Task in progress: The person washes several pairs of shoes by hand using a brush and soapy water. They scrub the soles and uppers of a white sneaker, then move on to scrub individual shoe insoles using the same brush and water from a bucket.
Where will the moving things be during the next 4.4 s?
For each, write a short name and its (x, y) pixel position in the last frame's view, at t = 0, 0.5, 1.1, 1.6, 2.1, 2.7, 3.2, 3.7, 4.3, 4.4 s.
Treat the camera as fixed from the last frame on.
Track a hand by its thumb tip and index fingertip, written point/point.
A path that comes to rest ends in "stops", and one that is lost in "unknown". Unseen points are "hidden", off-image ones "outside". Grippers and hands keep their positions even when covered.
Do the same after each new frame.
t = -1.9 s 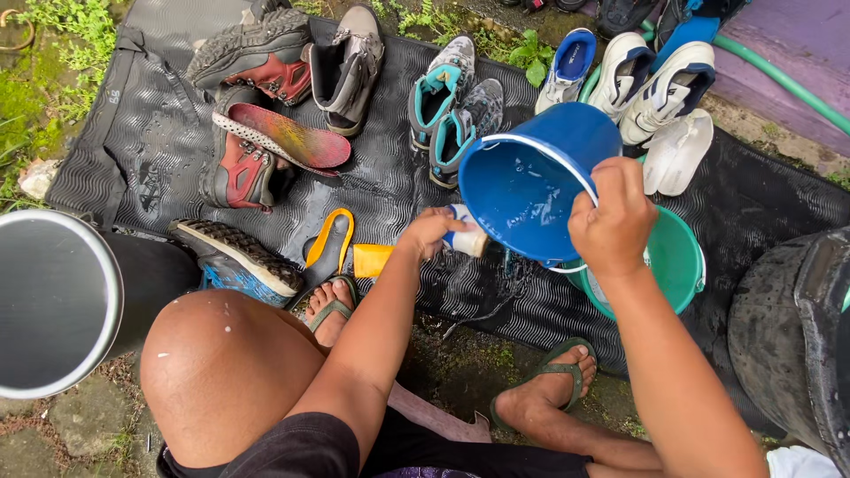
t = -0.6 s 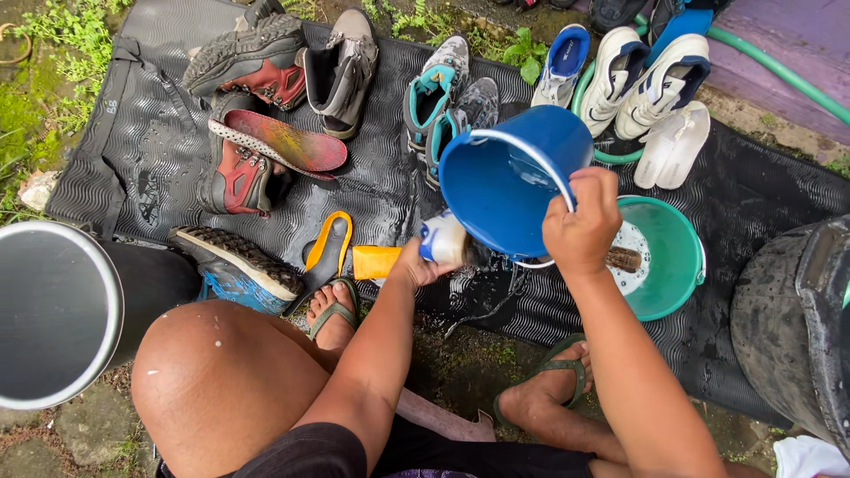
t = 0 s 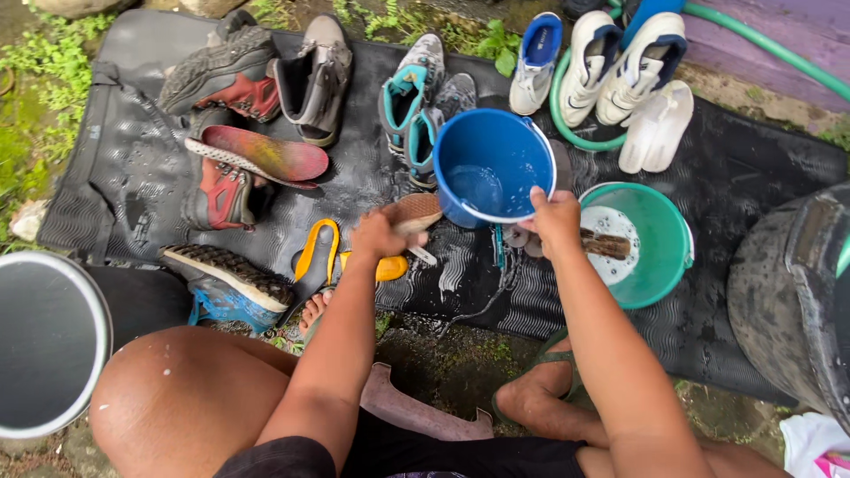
blue plastic bucket: (493, 167) (476, 167) stops
white and blue strap sneaker: (412, 216) (395, 233) (439, 163) (471, 178) (460, 184) (467, 180) (478, 170) (491, 189) (476, 177) (483, 183)
wooden scrub brush: (606, 246) (587, 250) (573, 184) (437, 222) (466, 150) (476, 117) (443, 194) (525, 132) (480, 169) (521, 135)
left hand: (423, 243)/(400, 212) (407, 243)/(395, 246) (442, 217)/(415, 158) (455, 235)/(430, 166) (456, 231)/(430, 162) (455, 231)/(432, 159) (458, 223)/(438, 158) (473, 238)/(460, 165) (469, 232)/(443, 159) (473, 235)/(448, 162)
right hand: (539, 189)/(542, 198) (590, 265)/(601, 249) (552, 200)/(564, 145) (448, 251)/(444, 210) (489, 174)/(496, 127) (506, 143)/(515, 97) (457, 231)/(471, 182) (533, 162)/(551, 120) (495, 208)/(505, 158) (538, 168)/(560, 121)

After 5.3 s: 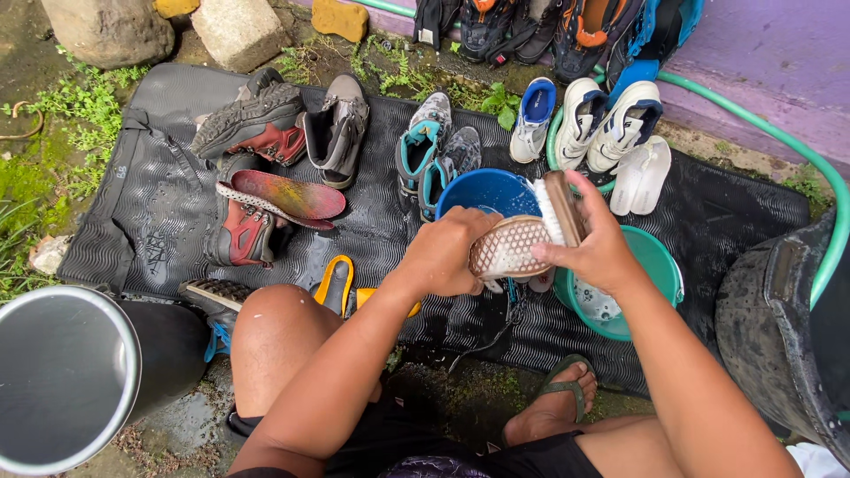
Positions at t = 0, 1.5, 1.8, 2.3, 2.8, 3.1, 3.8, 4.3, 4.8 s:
white and blue strap sneaker: (511, 248) (513, 242) (502, 229) (509, 244) (519, 238) (493, 238) (508, 243) (514, 228) (510, 226)
wooden scrub brush: (558, 210) (546, 219) (520, 236) (542, 222) (485, 250) (514, 235) (537, 219) (492, 243) (504, 236)
left hand: (476, 288)/(497, 217) (515, 273)/(502, 213) (512, 262)/(495, 204) (517, 277)/(505, 216) (513, 262)/(504, 212) (518, 267)/(498, 211) (511, 270)/(495, 216) (502, 254)/(488, 212) (509, 253)/(479, 209)
right hand: (531, 253)/(569, 170) (561, 242)/(551, 210) (531, 256)/(511, 236) (545, 248)/(530, 217) (487, 272)/(468, 251) (520, 258)/(507, 232) (548, 241)/(538, 212) (492, 268)/(476, 243) (518, 257)/(490, 242)

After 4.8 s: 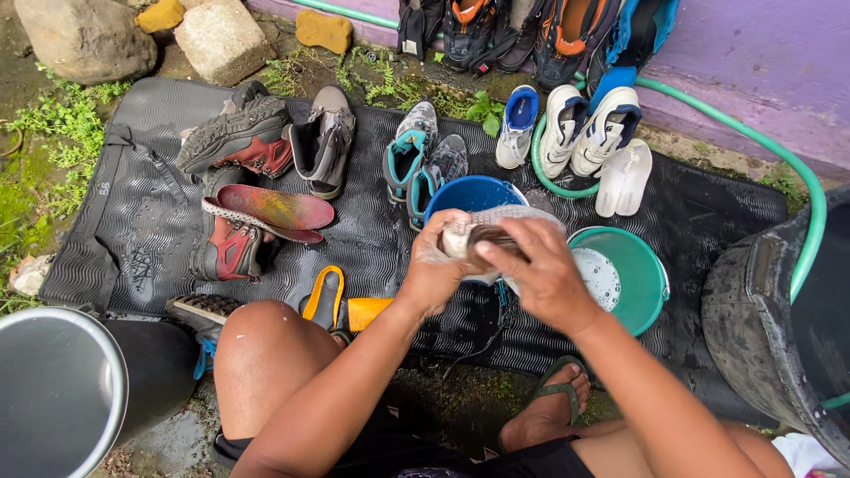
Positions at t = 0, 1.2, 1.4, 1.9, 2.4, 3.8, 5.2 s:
white and blue strap sneaker: (498, 232) (495, 236) (500, 228) (498, 237) (525, 241) (491, 287) (477, 292)
wooden scrub brush: (493, 243) (566, 200) (485, 246) (571, 199) (595, 209) (544, 219) (471, 254)
left hand: (498, 259)/(468, 217) (483, 252)/(463, 218) (483, 251)/(463, 218) (481, 251)/(461, 219) (486, 264)/(478, 238) (487, 327)/(511, 248) (505, 272)/(497, 237)
right hand: (507, 263)/(479, 249) (572, 220)/(562, 194) (497, 260)/(469, 246) (572, 220)/(566, 191) (605, 202)/(627, 172) (556, 240)/(543, 211) (493, 268)/(451, 264)

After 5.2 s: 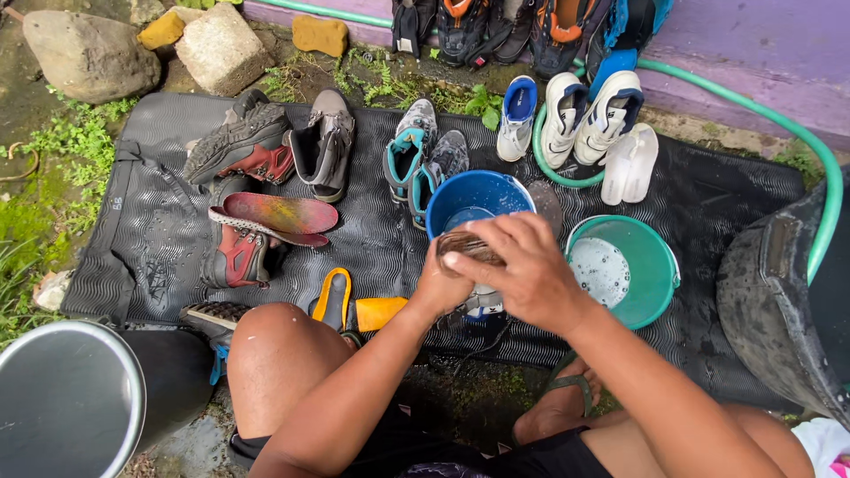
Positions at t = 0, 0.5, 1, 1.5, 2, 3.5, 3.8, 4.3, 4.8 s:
white and blue strap sneaker: (478, 287) (482, 262) (486, 236) (487, 244) (493, 234) (488, 247) (473, 253) (479, 243) (504, 255)
wooden scrub brush: (466, 250) (522, 217) (534, 212) (509, 208) (557, 199) (540, 214) (485, 235) (523, 207) (573, 191)
left hand: (505, 265)/(495, 231) (502, 260)/(495, 227) (485, 243)/(471, 198) (489, 250)/(480, 211) (469, 262)/(459, 197) (489, 259)/(475, 214) (502, 265)/(487, 216) (484, 256)/(473, 211) (398, 276)/(499, 229)
right hand: (489, 262)/(446, 260) (535, 241)/(520, 214) (546, 231)/(540, 200) (520, 231)/(512, 200) (567, 208)/(573, 176) (547, 236)/(536, 209) (494, 250)/(473, 230) (537, 225)/(532, 192) (559, 208)/(585, 161)

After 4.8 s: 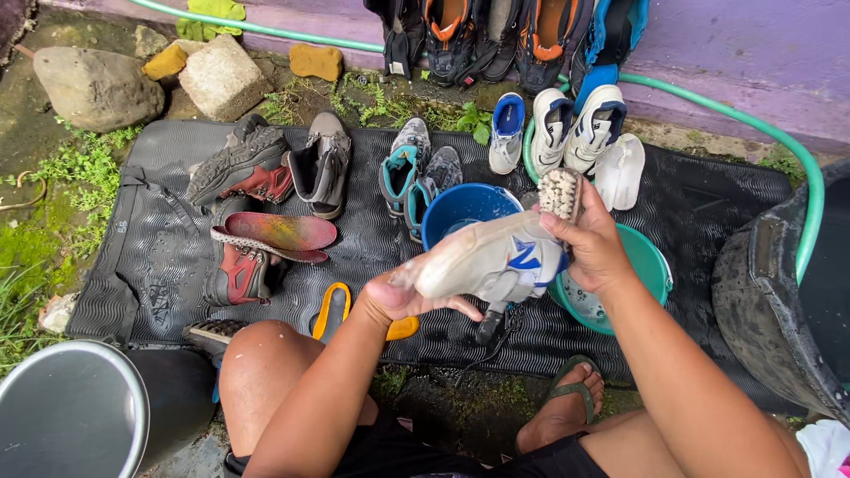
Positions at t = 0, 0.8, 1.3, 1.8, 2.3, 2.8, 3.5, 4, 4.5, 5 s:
white and blue strap sneaker: (491, 262) (475, 244) (483, 251) (495, 275) (478, 308) (477, 284) (474, 281) (466, 257) (475, 252) (484, 239)
wooden scrub brush: (558, 199) (486, 252) (524, 211) (524, 213) (478, 259) (469, 256) (475, 273) (486, 253) (543, 238) (536, 231)
left hand: (387, 282)/(483, 235) (481, 293)/(447, 214) (485, 301)/(451, 214) (481, 328)/(487, 250) (499, 331)/(495, 263) (478, 318)/(472, 256) (488, 296)/(485, 265) (492, 290)/(466, 240) (485, 280)/(466, 228) (435, 235)/(464, 243)
right hand: (544, 216)/(567, 170) (483, 278)/(477, 243) (524, 231)/(522, 194) (534, 234)/(518, 203) (490, 278)/(458, 265) (481, 279)/(453, 258) (487, 287)/(452, 281) (502, 266)/(465, 257) (553, 230)/(549, 197) (501, 263)/(542, 199)

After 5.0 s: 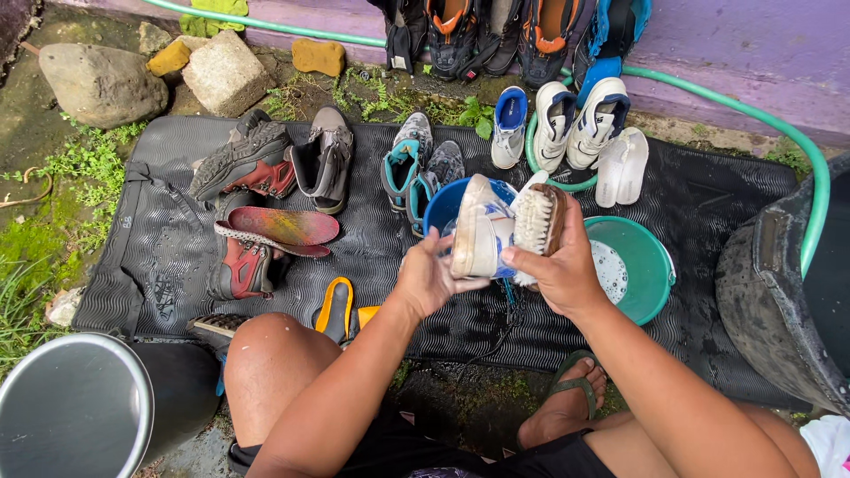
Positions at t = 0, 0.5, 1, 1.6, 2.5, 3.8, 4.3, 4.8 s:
white and blue strap sneaker: (486, 232) (478, 238) (450, 212) (478, 229) (480, 236) (474, 292) (475, 283) (476, 290)
wooden scrub brush: (538, 223) (500, 215) (465, 243) (493, 239) (522, 212) (516, 234) (515, 217) (474, 251)
left hand: (437, 229)/(465, 237) (470, 219)/(470, 216) (453, 211)/(438, 193) (479, 233)/(461, 202) (490, 255)/(464, 215) (478, 324)/(498, 253) (467, 310)/(467, 260) (472, 284)/(472, 262)
right hand: (503, 256)/(544, 192) (502, 231)/(504, 190) (469, 264)/(470, 222) (486, 250)/(506, 211) (515, 225)/(538, 188) (514, 250)/(536, 203) (519, 243)/(519, 202) (474, 269)/(455, 241)

